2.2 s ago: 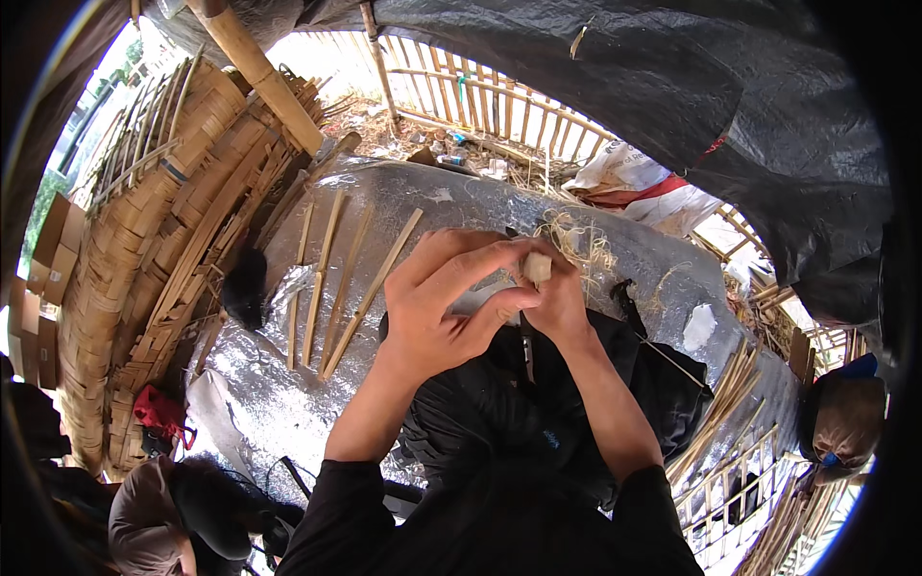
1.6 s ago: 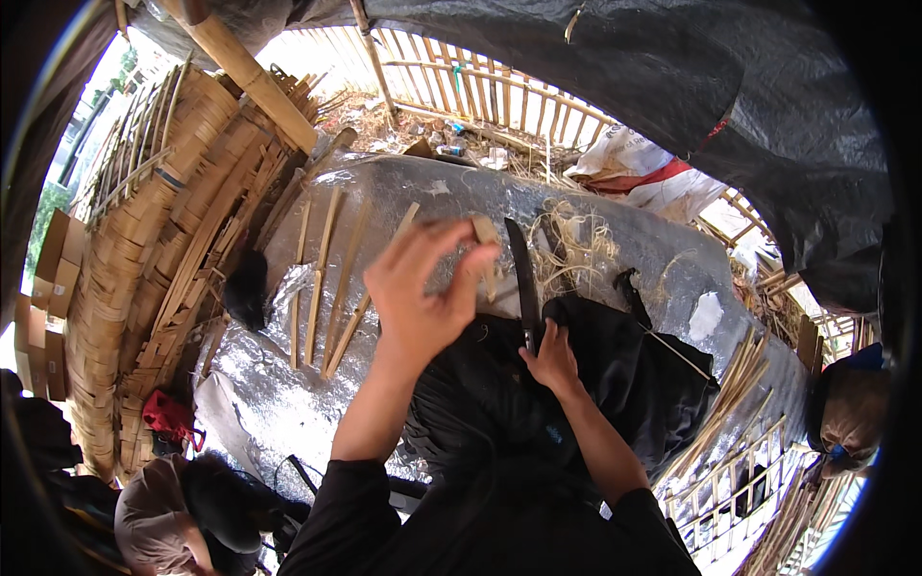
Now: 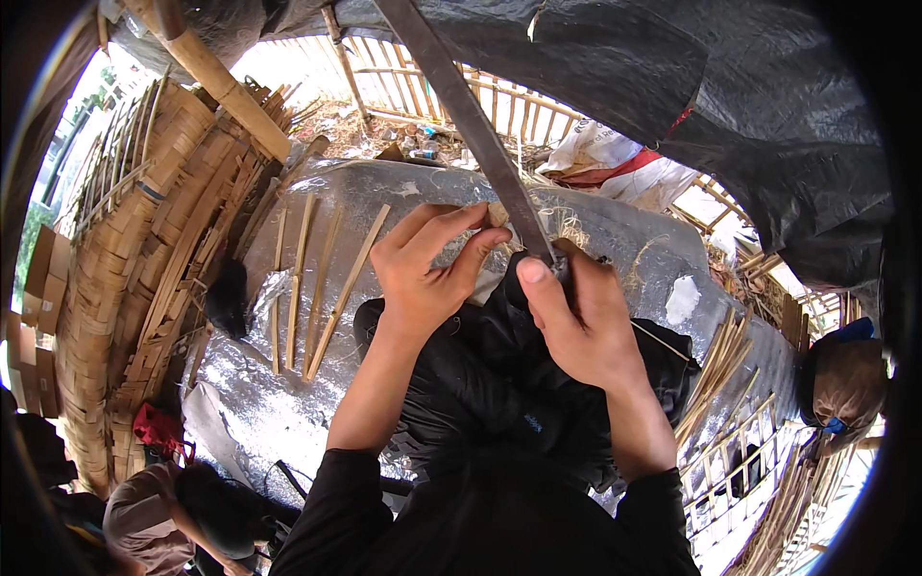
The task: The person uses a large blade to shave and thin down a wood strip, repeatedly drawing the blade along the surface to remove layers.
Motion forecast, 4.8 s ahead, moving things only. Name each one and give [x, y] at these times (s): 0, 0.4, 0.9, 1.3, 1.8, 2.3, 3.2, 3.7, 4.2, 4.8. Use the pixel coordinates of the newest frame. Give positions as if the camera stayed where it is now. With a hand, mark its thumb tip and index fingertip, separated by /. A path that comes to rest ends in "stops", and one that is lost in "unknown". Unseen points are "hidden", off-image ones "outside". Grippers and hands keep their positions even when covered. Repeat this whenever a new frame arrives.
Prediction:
long steel machete: [478, 137] [437, 142] [489, 176] [522, 143] [564, 204] [553, 175] [584, 230] [503, 201] [500, 102] [561, 111]
wide bamboo strip: [497, 219] [470, 246] [467, 260] [483, 231] [506, 235] [491, 248] [497, 245] [471, 249] [489, 235] [475, 254]
left hand: [494, 231]/[480, 208] [418, 171]/[378, 130] [556, 33]/outside [556, 8]/outside [612, 73]/[639, 7] unknown
right hand: [520, 267]/[533, 275] [496, 267]/[541, 281] [465, 208]/[517, 248] [499, 200]/[545, 233] [553, 203]/[581, 238] [532, 213]/[564, 252] [529, 219]/[569, 254] [514, 216]/[549, 248] [513, 250]/[552, 270] [542, 272]/[550, 278]

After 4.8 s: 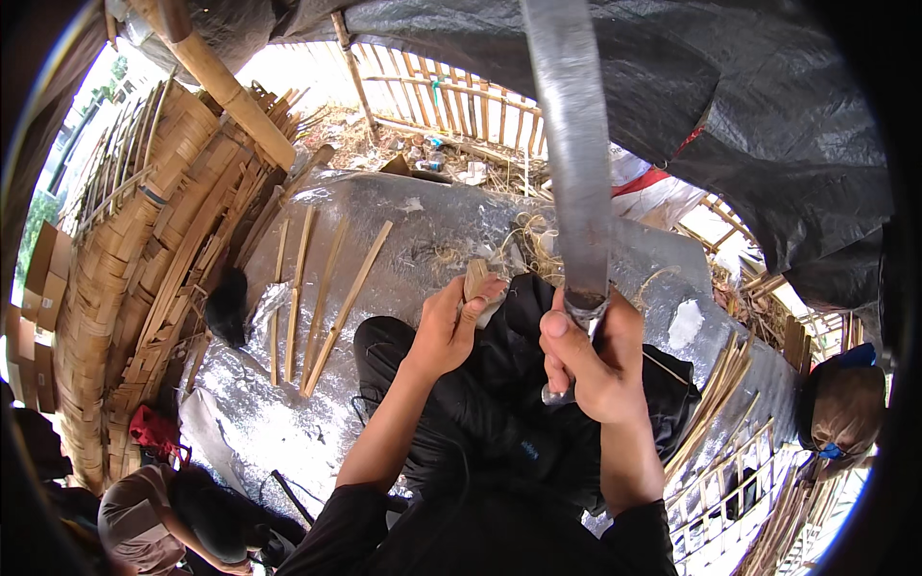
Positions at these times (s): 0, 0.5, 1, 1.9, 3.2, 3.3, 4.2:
long steel machete: [576, 158] [465, 170] [529, 186] [558, 184] [662, 111] [642, 111] [826, 212]
wide bamboo strip: [477, 284] [484, 286] [499, 279] [509, 258] [610, 229] [603, 232] [691, 209]
left hand: [484, 295]/[489, 282] [487, 300]/[485, 291] [507, 319]/[487, 276] [477, 297]/[469, 256] [555, 248]/[552, 263] [554, 247]/[552, 263] [612, 209]/[613, 227]
right hand: [544, 318]/[553, 321] [493, 351]/[519, 319] [522, 328]/[550, 307] [531, 308]/[540, 283] [640, 286]/[653, 283] [629, 285]/[644, 282] [765, 285]/[737, 279]

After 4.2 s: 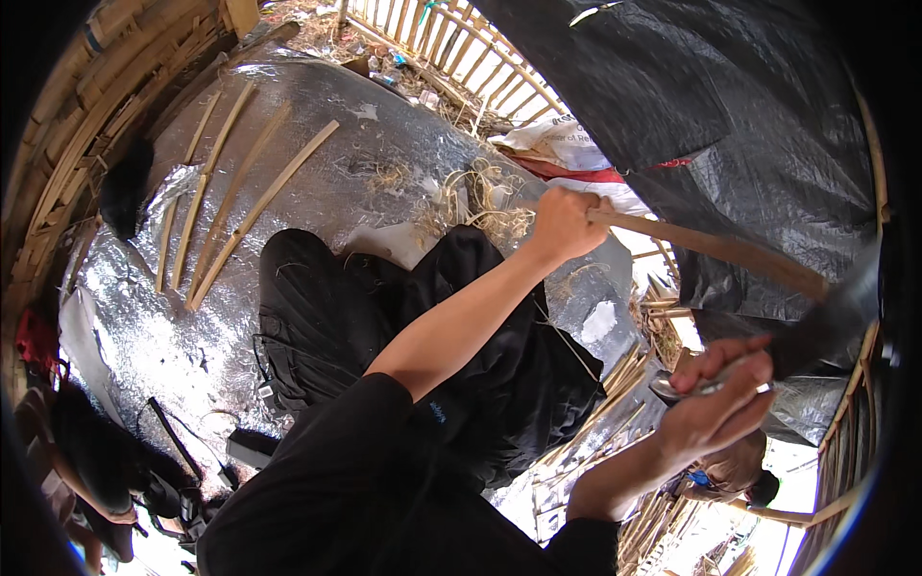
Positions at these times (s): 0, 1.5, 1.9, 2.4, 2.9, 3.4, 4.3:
long steel machete: [828, 328] [630, 152] [624, 138] [599, 145] [601, 152] [582, 178] [542, 169]
wide bamboo strip: [677, 236] [598, 176] [584, 173] [605, 184] [595, 175] [602, 206] [598, 194]
left hand: [602, 199]/[592, 216] [676, 130]/[671, 114] [662, 119]/[640, 104] [711, 112]/[680, 137] [698, 84]/[669, 107] [729, 126]/[692, 150] [723, 116]/[682, 137]
right hand: [766, 354]/[732, 331] [606, 209]/[622, 226] [599, 196]/[616, 214] [577, 209]/[595, 219] [574, 199]/[589, 210] [561, 227]/[580, 240] [516, 235]/[533, 241]

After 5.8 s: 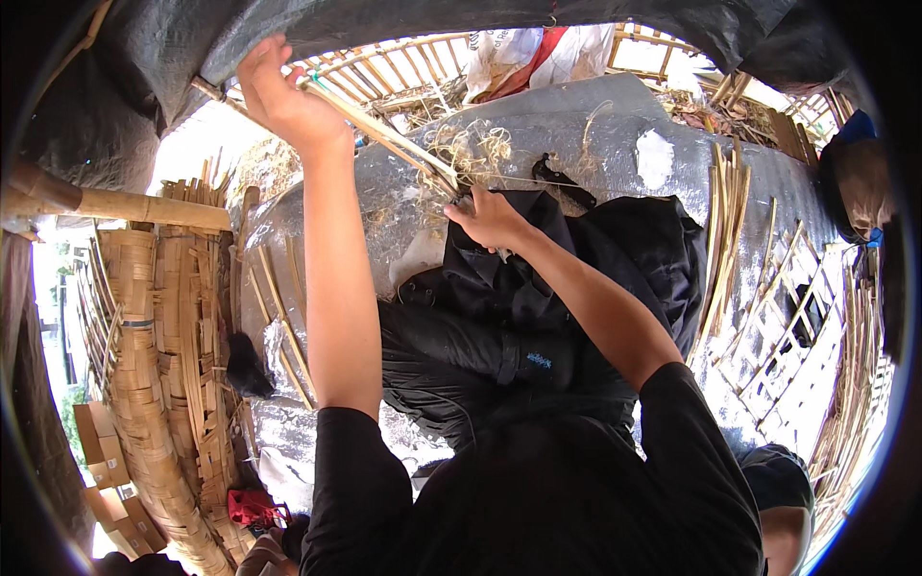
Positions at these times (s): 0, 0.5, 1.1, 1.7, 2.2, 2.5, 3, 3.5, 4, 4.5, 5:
long steel machete: [429, 170] [412, 103] [402, 146] [448, 172] [477, 169] [430, 179] [428, 165] [427, 151] [425, 184] [410, 148] [447, 206]
wide bamboo strip: [377, 130] [378, 142] [398, 268] [377, 305] [358, 187] [357, 169] [364, 181] [395, 178] [389, 190] [381, 187] [365, 187]
left hand: [262, 52]/[287, 39] [272, 46]/[296, 72] [225, 205]/[317, 170] [330, 410]/[350, 292] [211, 180]/[265, 177] [240, 144]/[285, 157] [262, 141]/[298, 162] [293, 124]/[325, 158] [279, 138]/[277, 134] [285, 130]/[315, 149] [282, 151]/[288, 163]
right hand: [448, 212]/[476, 205] [450, 158]/[464, 178] [446, 212]/[466, 224] [408, 246]/[411, 260] [496, 226]/[501, 257] [474, 238]/[487, 263] [464, 226]/[480, 241] [457, 202]/[472, 221] [464, 231]/[478, 242] [439, 184]/[455, 207] [454, 230]/[468, 234]

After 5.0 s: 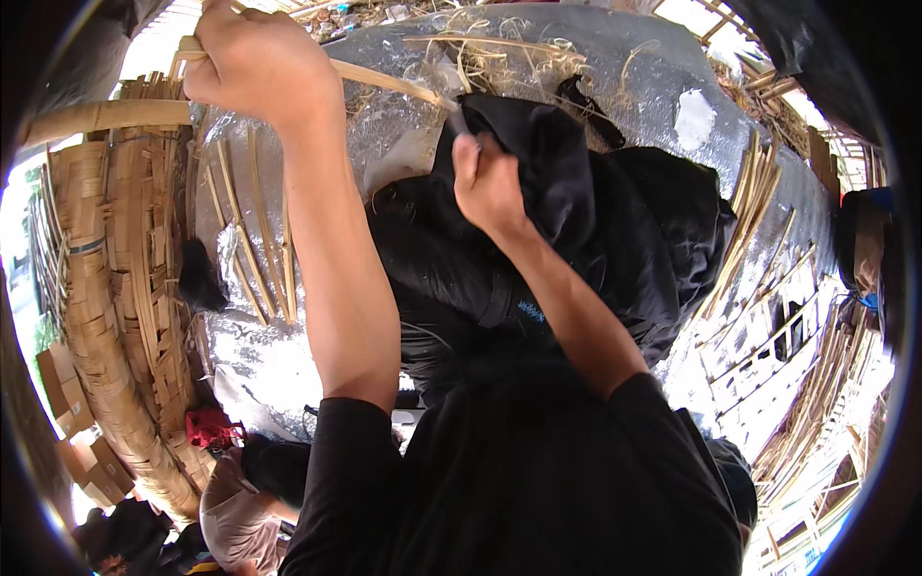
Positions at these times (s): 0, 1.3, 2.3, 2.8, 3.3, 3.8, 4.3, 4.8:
long steel machete: [449, 108] [430, 32] [393, 37] [427, 38] [447, 93] [460, 105] [404, 109] [385, 45]
wide bamboo strip: [346, 71] [336, 47] [314, 74] [326, 64] [328, 71] [311, 120] [305, 118] [324, 112]
left hand: [235, 23]/[243, 37] [175, 32]/[221, 36] [162, 79]/[195, 94] [150, 60]/[205, 73] [136, 81]/[199, 78] [128, 179]/[153, 150] [132, 158]/[170, 159] [118, 176]/[192, 155]
right hand: [455, 139]/[469, 146] [464, 102]/[476, 130] [440, 113]/[456, 130] [446, 106]/[452, 131] [465, 166]/[492, 174] [492, 143]/[502, 193] [428, 162]/[447, 172] [440, 120]/[451, 151]

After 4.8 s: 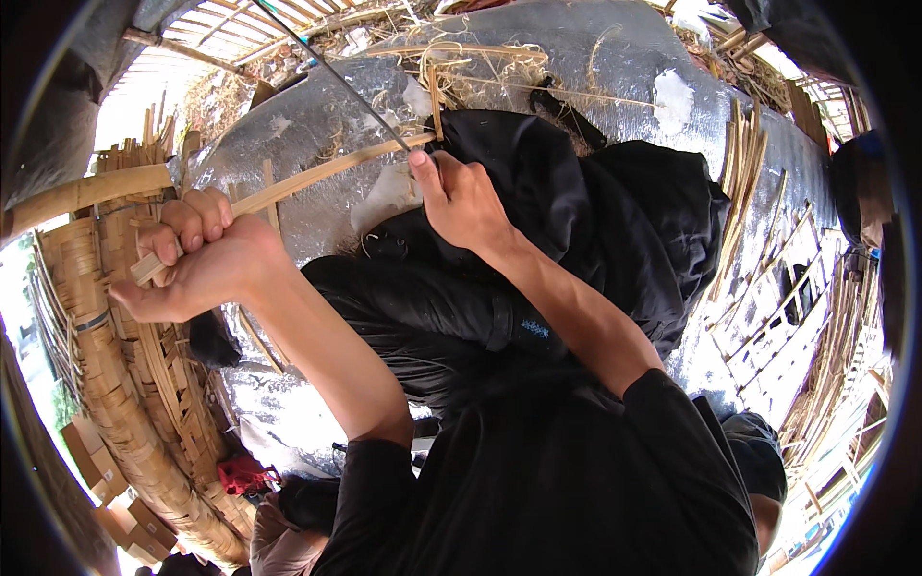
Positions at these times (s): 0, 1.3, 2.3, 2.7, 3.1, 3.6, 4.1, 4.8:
long steel machete: [346, 86] [375, 98] [404, 132] [408, 132] [409, 82] [412, 84] [411, 87] [390, 86]
wide bamboo strip: [292, 184] [308, 182] [322, 174] [328, 164] [335, 159] [333, 154] [341, 144] [328, 164]
left hand: [105, 294]/[171, 256] [141, 245]/[189, 281] [119, 249]/[173, 280] [123, 229]/[173, 266] [132, 207]/[181, 251] [140, 183]/[183, 234] [169, 163]/[188, 224] [142, 205]/[179, 258]
right hand: [416, 158]/[433, 185] [423, 177]/[435, 186] [440, 164]/[444, 191] [438, 167]/[450, 190] [448, 158]/[461, 187] [440, 155]/[454, 187] [458, 162]/[470, 190] [438, 148]/[455, 178]

